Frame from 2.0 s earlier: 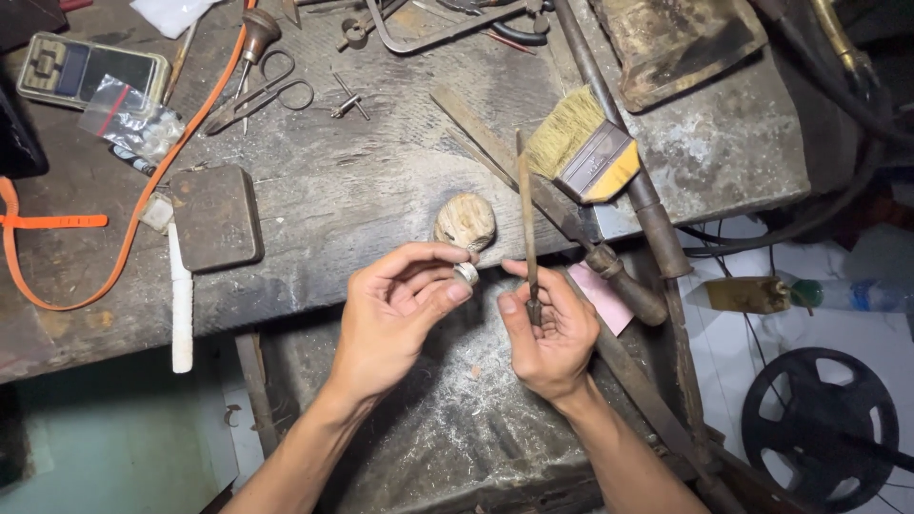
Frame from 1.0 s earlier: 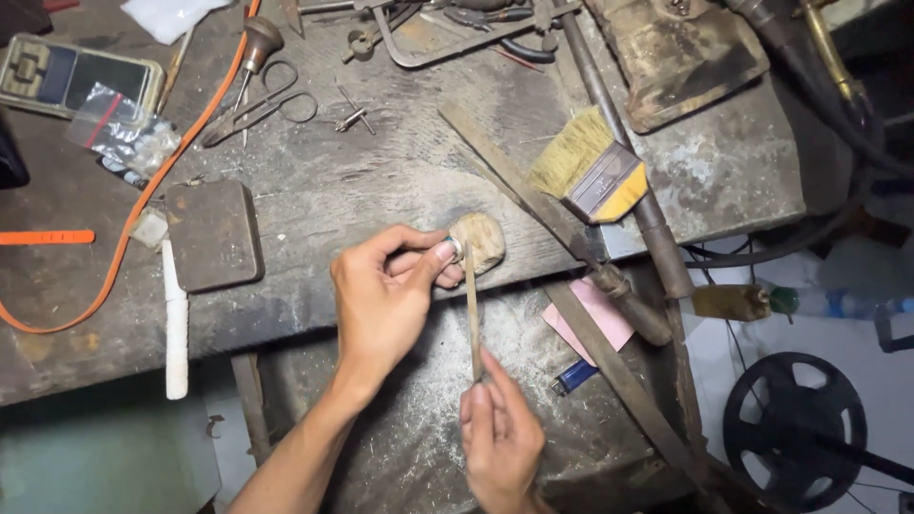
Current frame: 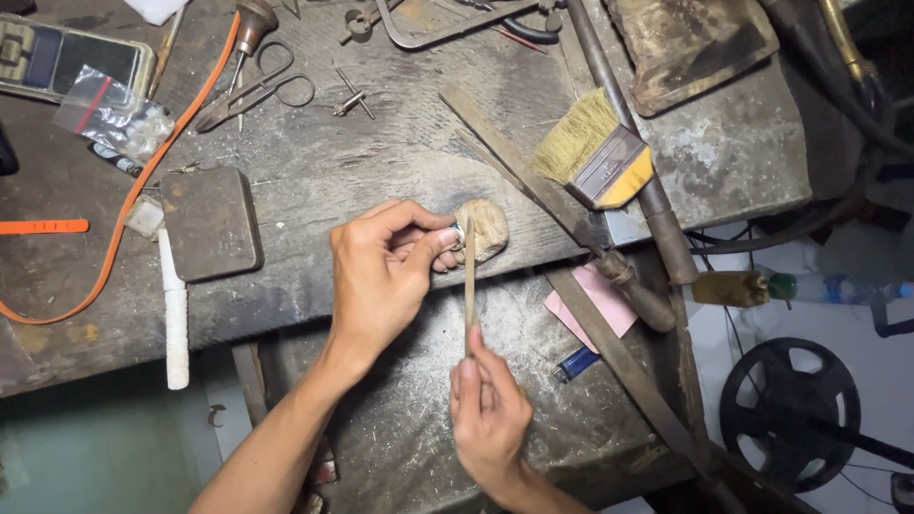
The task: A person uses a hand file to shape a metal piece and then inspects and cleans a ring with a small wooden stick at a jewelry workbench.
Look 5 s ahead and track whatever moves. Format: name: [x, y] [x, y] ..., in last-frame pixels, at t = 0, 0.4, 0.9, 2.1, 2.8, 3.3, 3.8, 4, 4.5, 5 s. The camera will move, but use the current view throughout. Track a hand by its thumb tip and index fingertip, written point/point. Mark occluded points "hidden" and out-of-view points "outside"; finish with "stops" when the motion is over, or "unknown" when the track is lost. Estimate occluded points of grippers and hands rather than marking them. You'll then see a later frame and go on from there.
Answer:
slim metal hand file: [470, 297] [469, 294] [494, 276] [468, 244] [483, 277] [474, 296] [468, 228] [463, 292] [465, 267] [467, 229]
left hand: [452, 231]/[454, 228] [452, 231]/[453, 228] [451, 236]/[448, 239] [452, 231]/[453, 227] [448, 234]/[454, 224] [465, 252]/[455, 223] [462, 240]/[447, 238] stops
right hand: [464, 365]/[467, 328] [463, 359]/[467, 323] [490, 357]/[502, 315] [492, 332]/[486, 287] [485, 351]/[493, 306] [473, 379]/[485, 335] [460, 325]/[466, 280] [452, 366]/[457, 327] [454, 347]/[460, 307] [462, 320]/[468, 278]

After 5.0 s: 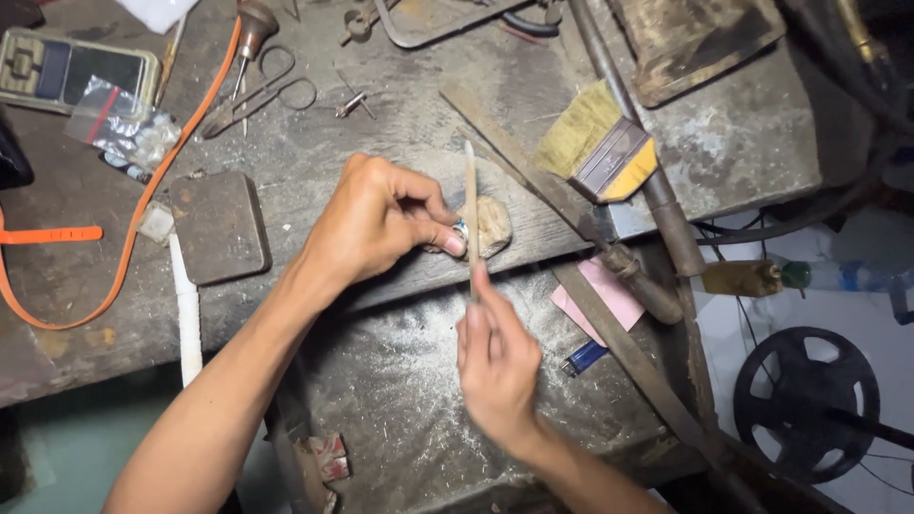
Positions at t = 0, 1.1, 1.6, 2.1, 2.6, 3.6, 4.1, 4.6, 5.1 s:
slim metal hand file: [473, 226] [473, 271] [470, 292] [479, 263] [472, 215] [472, 290] [473, 294] [477, 259] [474, 231]
right hand: [470, 316]/[475, 274] [459, 344]/[467, 303] [461, 356]/[467, 319] [471, 347]/[484, 308] [470, 312]/[473, 271] [467, 355]/[471, 314] [469, 370]/[475, 330] [480, 351]/[480, 309] [489, 327]/[488, 280]

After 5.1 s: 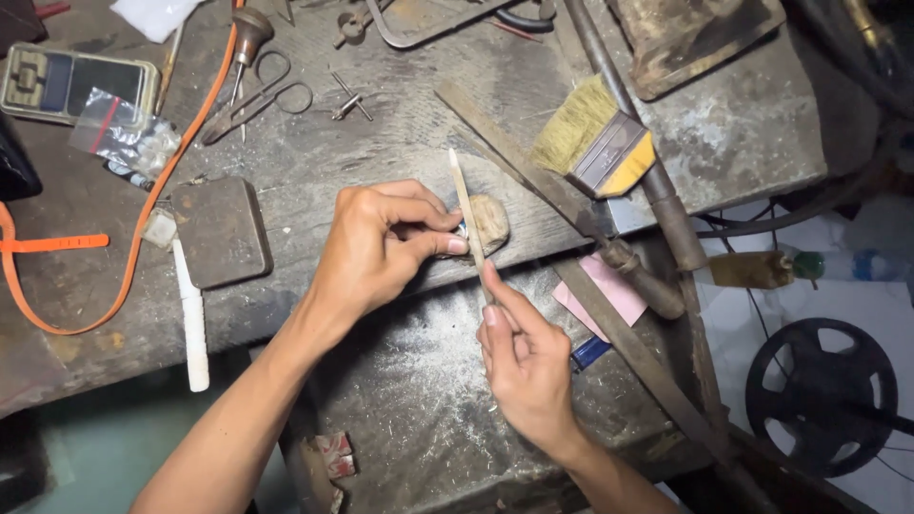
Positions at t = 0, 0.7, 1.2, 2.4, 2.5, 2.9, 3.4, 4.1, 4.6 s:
silver ring with blue stone: [461, 231] [464, 245] [494, 285] [457, 232] stops
slim metal hand file: [470, 228] [519, 194] [526, 211] [473, 303] [471, 262] [468, 275] [468, 240] [473, 265] [472, 294]
left hand: [471, 240]/[461, 230] [467, 261]/[461, 236] [486, 294]/[490, 270] [455, 239]/[452, 225] [455, 237]/[452, 225] [454, 232]/[452, 225] [453, 230]/[451, 225] [455, 226]/[455, 219] [454, 223]/[456, 219]
right hand: [488, 323]/[486, 277] [514, 293]/[546, 233] [500, 296]/[506, 268] [474, 373]/[480, 331] [470, 333]/[474, 291] [464, 349]/[470, 310] [466, 322]/[469, 279] [473, 342]/[478, 302] [473, 363]/[481, 328]

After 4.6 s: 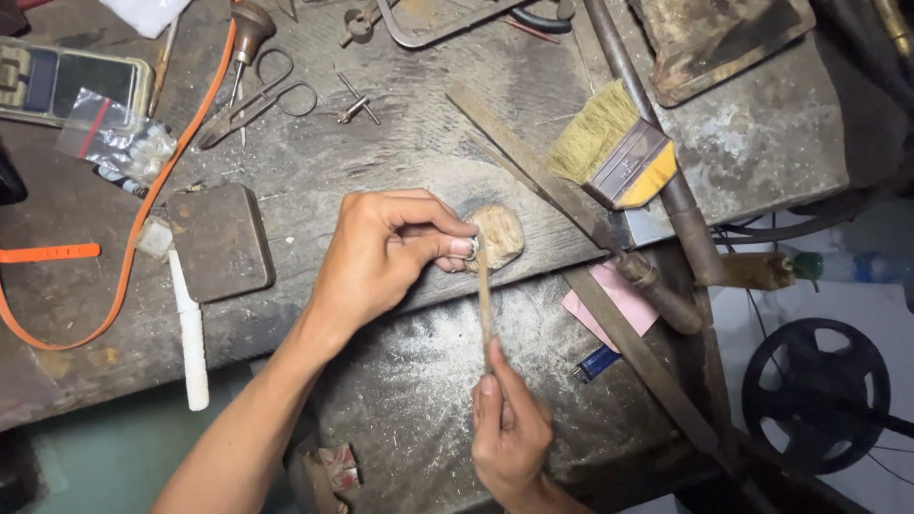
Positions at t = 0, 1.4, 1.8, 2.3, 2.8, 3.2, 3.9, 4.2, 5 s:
silver ring with blue stone: [471, 247] [473, 246] [470, 246] [472, 247] [473, 247] [474, 249] [499, 231] [523, 217] [522, 218]
slim metal hand file: [484, 307] [493, 283] [489, 277] [483, 241] [478, 223] [477, 227] [549, 278] stops
left hand: [472, 239]/[474, 234] [475, 240]/[475, 232] [474, 238]/[475, 233] [475, 240]/[474, 232] [475, 241]/[474, 234] [476, 243]/[472, 236] [509, 254]/[501, 218] [527, 231]/[531, 209] [516, 233]/[532, 208]
right hand: [485, 379]/[493, 343] [498, 362]/[504, 317] [495, 361]/[502, 317] [501, 335]/[499, 287] [501, 317]/[499, 265] [509, 315]/[502, 261] [561, 355]/[558, 332] [563, 351]/[580, 310] [559, 348]/[568, 319]

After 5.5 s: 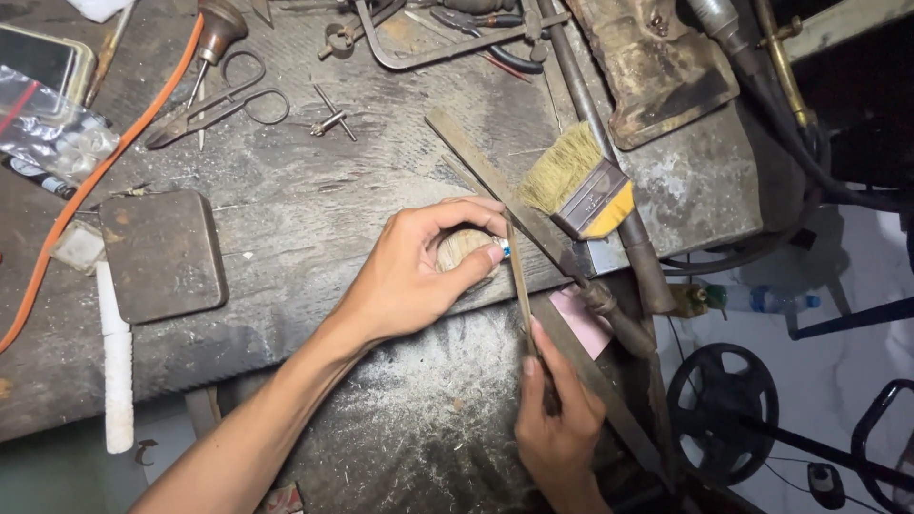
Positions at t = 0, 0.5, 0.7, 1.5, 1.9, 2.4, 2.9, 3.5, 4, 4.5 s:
slim metal hand file: [521, 294] [530, 301] [520, 264] [533, 277] [518, 250] [516, 253] [509, 242] [540, 298] [546, 307] [546, 310]
left hand: [498, 256]/[506, 237] [494, 257]/[509, 231] [498, 257]/[511, 244] [505, 257]/[517, 239] [511, 256]/[519, 245] [511, 258]/[520, 250] [509, 258]/[517, 243] [510, 264]/[513, 247] [510, 266]/[513, 239] [509, 266]/[510, 235]
right hand: [529, 360]/[540, 328] [541, 356]/[546, 323] [544, 326]/[545, 289] [565, 335]/[559, 298] [556, 316]/[544, 276] [553, 326]/[543, 284] [546, 316]/[538, 273] [567, 366]/[562, 325] [573, 375]/[566, 331] [579, 380]/[571, 337]

